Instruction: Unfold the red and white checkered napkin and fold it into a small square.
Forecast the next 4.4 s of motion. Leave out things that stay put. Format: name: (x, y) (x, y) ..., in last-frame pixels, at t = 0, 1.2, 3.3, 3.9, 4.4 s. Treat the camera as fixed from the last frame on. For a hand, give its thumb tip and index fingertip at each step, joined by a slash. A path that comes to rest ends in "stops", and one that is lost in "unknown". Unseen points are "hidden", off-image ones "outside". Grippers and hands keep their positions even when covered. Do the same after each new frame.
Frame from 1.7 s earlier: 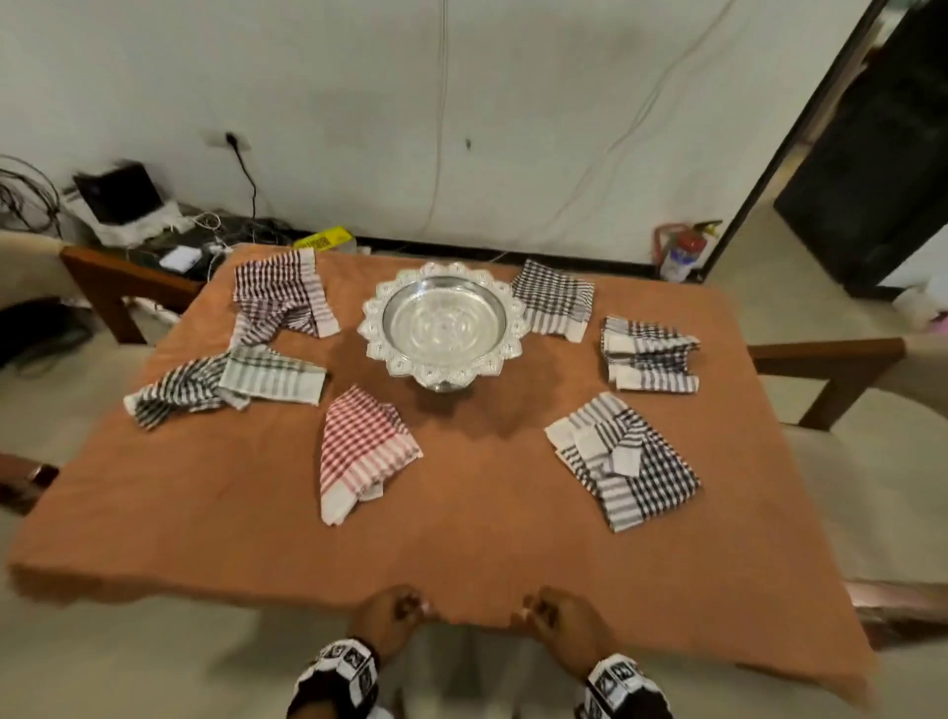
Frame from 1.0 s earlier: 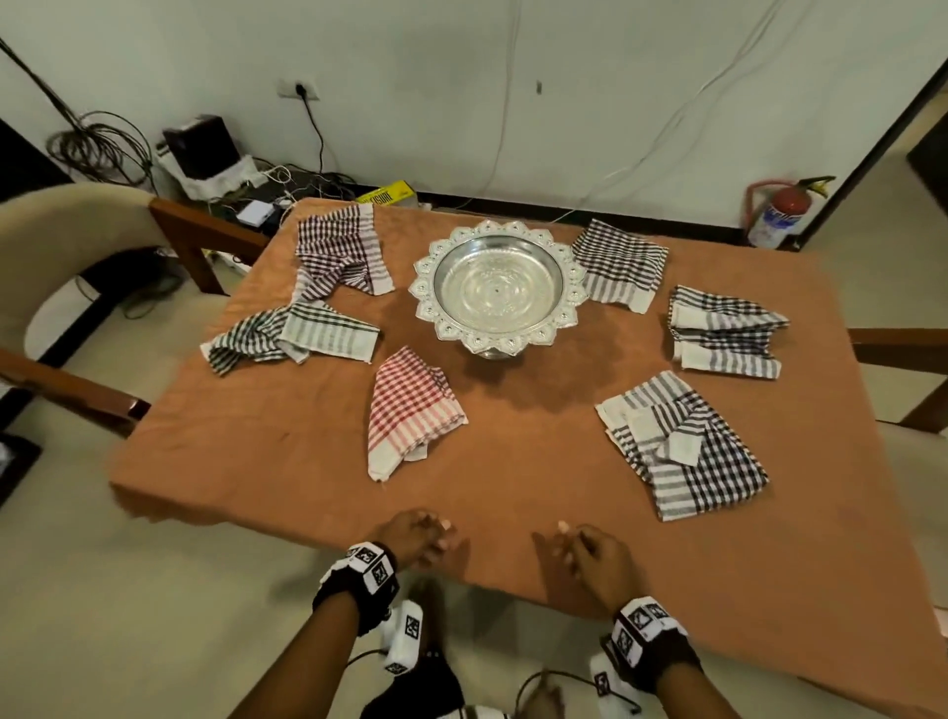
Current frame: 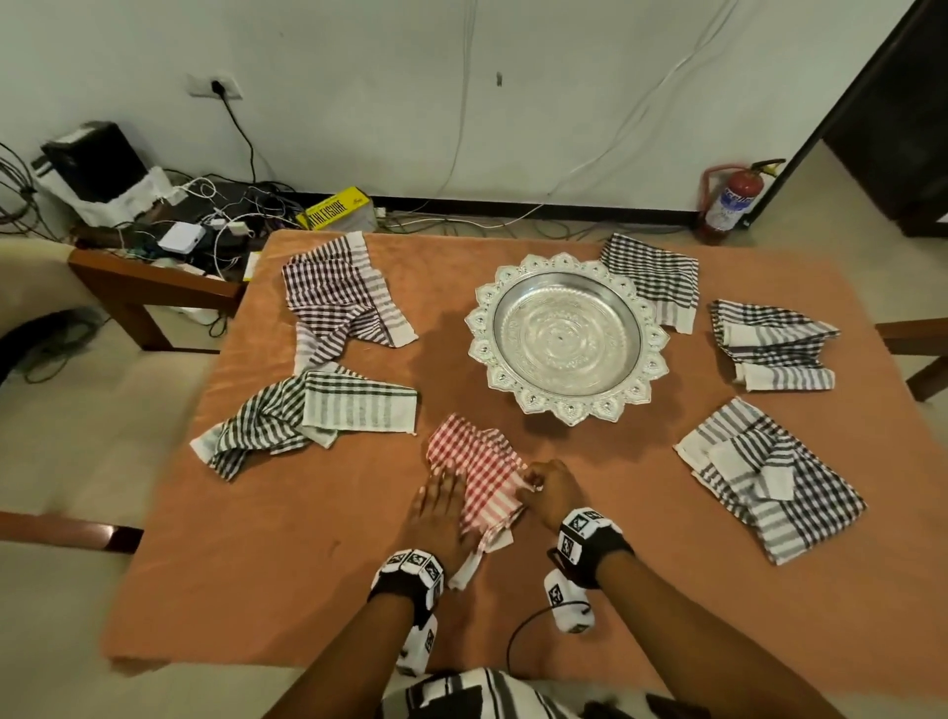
red and white checkered napkin: (480, 482) (678, 642) (620, 575) (615, 575) (608, 560)
black and white checkered napkin: (769, 479) (769, 479) (769, 479) (769, 479) (816, 463)
left hand: (480, 521)/(457, 469) (690, 601)/(660, 607) outside/(482, 709) (500, 658)/(495, 646) (561, 566)/(571, 565)
right hand: (514, 493)/(521, 483) (755, 660)/(727, 611) outside/(794, 710) (763, 608)/(760, 598) (771, 481)/(766, 460)

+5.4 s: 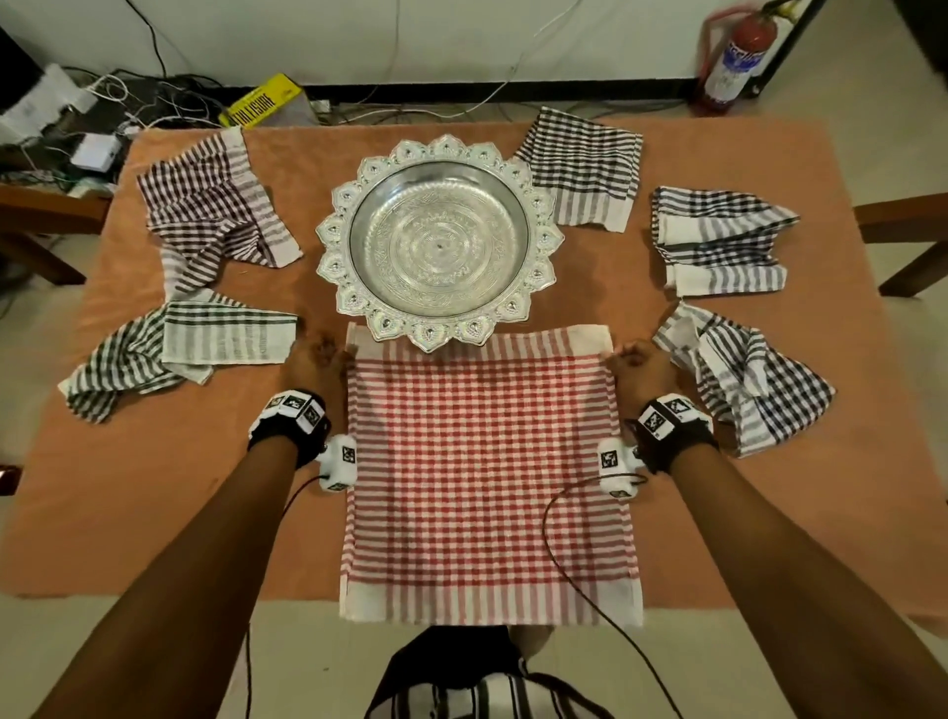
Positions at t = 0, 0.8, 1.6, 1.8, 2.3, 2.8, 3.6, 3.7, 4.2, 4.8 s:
red and white checkered napkin: (486, 474) (487, 465) (487, 465) (487, 465) (487, 465) (487, 465) (495, 461) (495, 463) (491, 465) (488, 533)
left hand: (351, 353)/(345, 353) (477, 535)/(465, 495) (422, 538)/(377, 490) (441, 505)/(404, 456) (408, 440)/(374, 395) (427, 404)/(402, 358) (380, 337)/(364, 334) (382, 334)/(368, 334) (363, 350)/(364, 335) (335, 588)/(337, 575)
right hand: (604, 357)/(615, 360) (514, 553)/(495, 505) (562, 539)/(602, 490) (551, 514)/(554, 463) (543, 451)/(589, 406) (474, 408)/(494, 365) (600, 331)/(609, 323) (599, 336)/(608, 328) (603, 340)/(606, 320) (623, 599)/(617, 591)

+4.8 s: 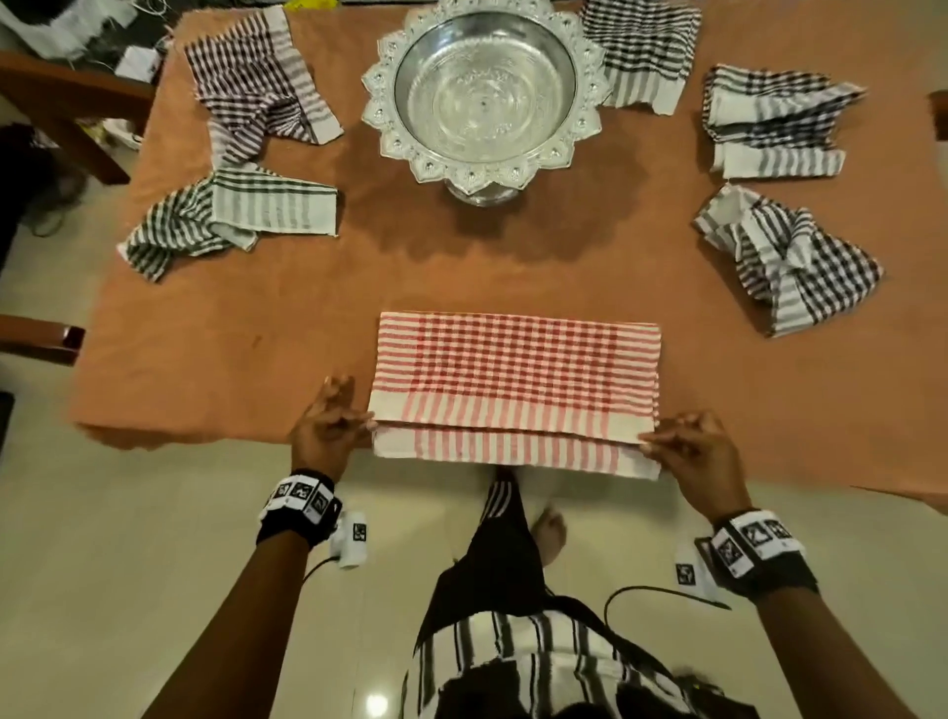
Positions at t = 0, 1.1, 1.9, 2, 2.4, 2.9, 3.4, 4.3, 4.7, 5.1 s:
red and white checkered napkin: (515, 390) (516, 398) (519, 393) (519, 393) (519, 393) (519, 393) (519, 393) (519, 351) (523, 353) (526, 357)
left hand: (369, 431)/(371, 417) (399, 457)/(389, 392) (461, 387)/(421, 344) (456, 387)/(416, 342) (506, 368)/(495, 329) (446, 371)/(407, 325) (389, 325)/(378, 321) (390, 298)/(376, 280) (518, 361)/(493, 322) (546, 378)/(509, 332)
right hand: (643, 453)/(639, 435) (642, 454)/(647, 420) (580, 414)/(623, 367) (583, 410)/(627, 367) (515, 374)/(523, 335) (632, 371)/(665, 333) (640, 344)/(641, 325) (649, 299)/(671, 285) (632, 388)/(654, 418) (621, 385)/(633, 395)

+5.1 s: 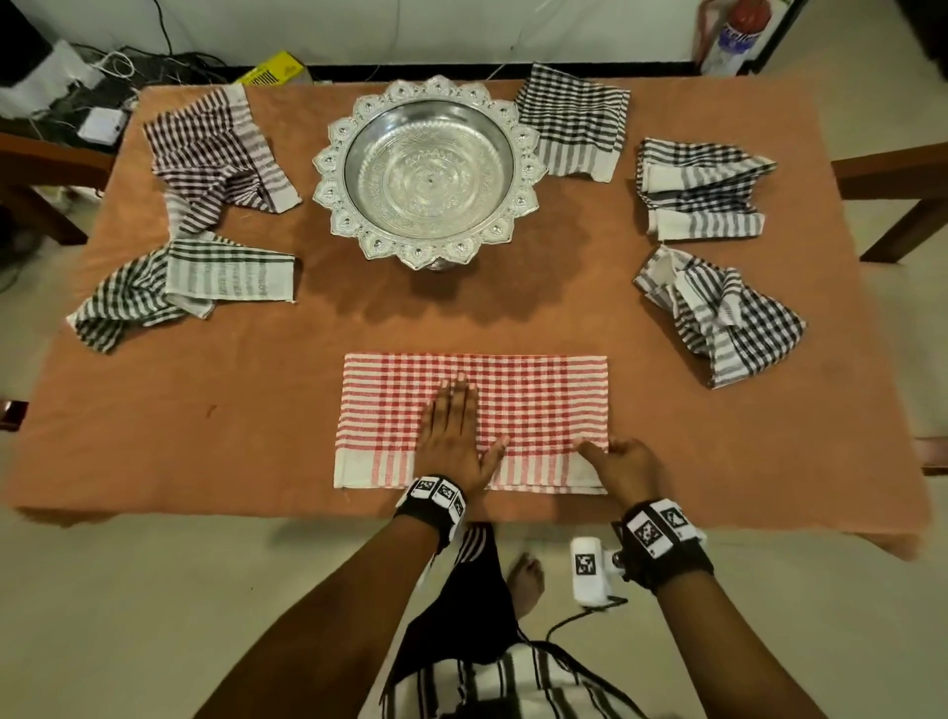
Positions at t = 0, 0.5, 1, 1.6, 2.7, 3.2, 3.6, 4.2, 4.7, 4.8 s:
red and white checkered napkin: (480, 421) (476, 418) (424, 407) (391, 414) (382, 409) (382, 409) (382, 409) (391, 411) (391, 421) (390, 430)
left hand: (502, 438)/(467, 392) (495, 436)/(467, 387) (433, 353)/(457, 384) (352, 400)/(359, 394) (387, 428)/(363, 387) (371, 410)/(364, 362) (359, 387)/(360, 353) (387, 371)/(389, 331) (338, 381)/(345, 368) (336, 401)/(343, 380)
right hand: (574, 443)/(588, 450) (588, 427)/(588, 417) (460, 426)/(452, 391) (494, 429)/(498, 418) (416, 419)/(458, 377) (394, 422)/(413, 366) (475, 365)/(492, 353) (453, 368)/(454, 356) (465, 387)/(455, 378) (467, 403)/(460, 393)

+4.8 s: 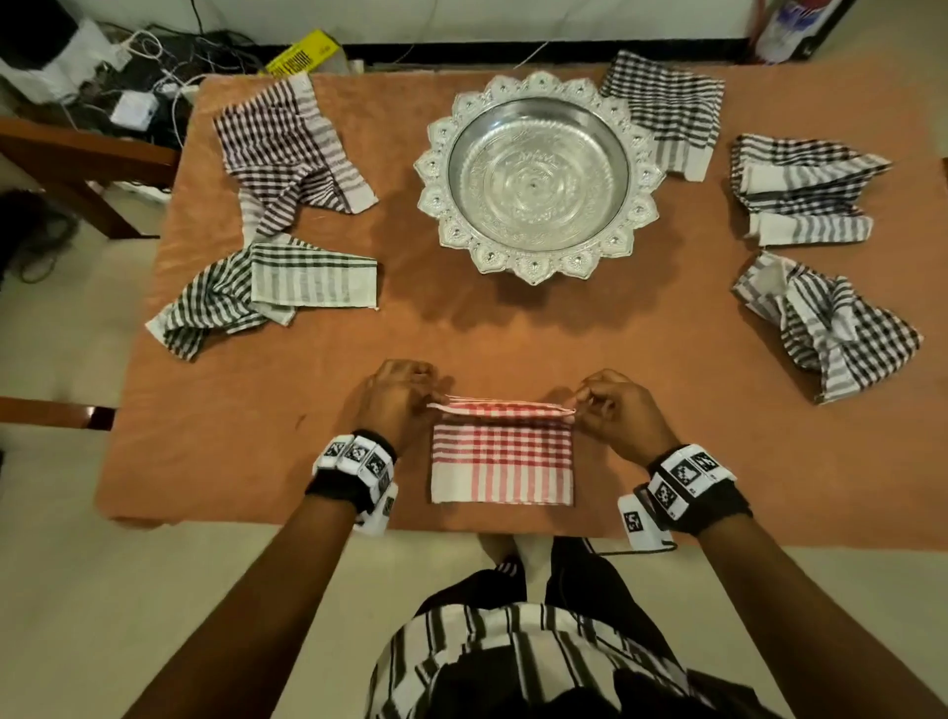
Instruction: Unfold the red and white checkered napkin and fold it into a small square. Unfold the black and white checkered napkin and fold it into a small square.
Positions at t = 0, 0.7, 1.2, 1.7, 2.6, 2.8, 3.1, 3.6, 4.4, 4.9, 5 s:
red and white checkered napkin: (502, 449) (503, 468) (493, 467) (493, 467) (517, 470) (520, 471) (521, 469) (543, 437) (901, 409) outside outside
left hand: (436, 414)/(442, 393) (450, 510)/(446, 503) (468, 461)/(473, 418) (472, 462)/(451, 418) (523, 452)/(528, 424) (520, 460)/(519, 433) (524, 459)/(512, 444) (534, 422)/(531, 396) (804, 349)/(744, 340) (805, 331)/(810, 292) (785, 325)/(781, 305)
right hand: (575, 420)/(569, 410) (578, 509)/(573, 497) (504, 469)/(503, 419) (506, 475)/(537, 420) (629, 458)/(633, 467) (625, 466)/(631, 468) (631, 460)/(629, 466) (580, 441)/(565, 423) (932, 421)/(917, 390) outside outside

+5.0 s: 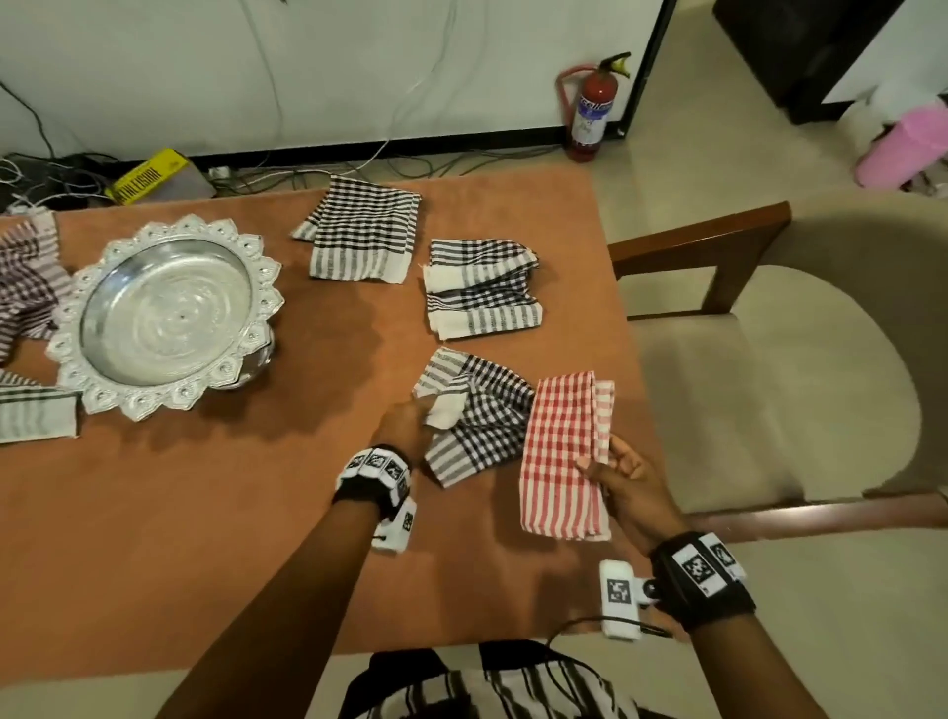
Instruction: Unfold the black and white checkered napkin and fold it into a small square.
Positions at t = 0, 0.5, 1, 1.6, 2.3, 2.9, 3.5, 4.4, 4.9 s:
red and white checkered napkin: (566, 457) (488, 412) (480, 424) (469, 436) stops
black and white checkered napkin: (477, 415) (237, 460) (253, 460) (224, 475) (153, 498) (156, 527) (26, 646) (22, 582) outside
left hand: (439, 419)/(444, 397) (141, 522)/(139, 515) (249, 532)/(236, 536) (147, 555)/(162, 553) (165, 592)/(178, 586) (197, 572)/(229, 566) outside outside outside
right hand: (580, 460)/(577, 432) (499, 413)/(496, 395) (502, 461)/(515, 431) (241, 603)/(259, 543) (117, 569)/(151, 566) (139, 550)/(156, 560) (182, 562)/(194, 578) (243, 365)/(259, 355) (386, 613)/(388, 598)

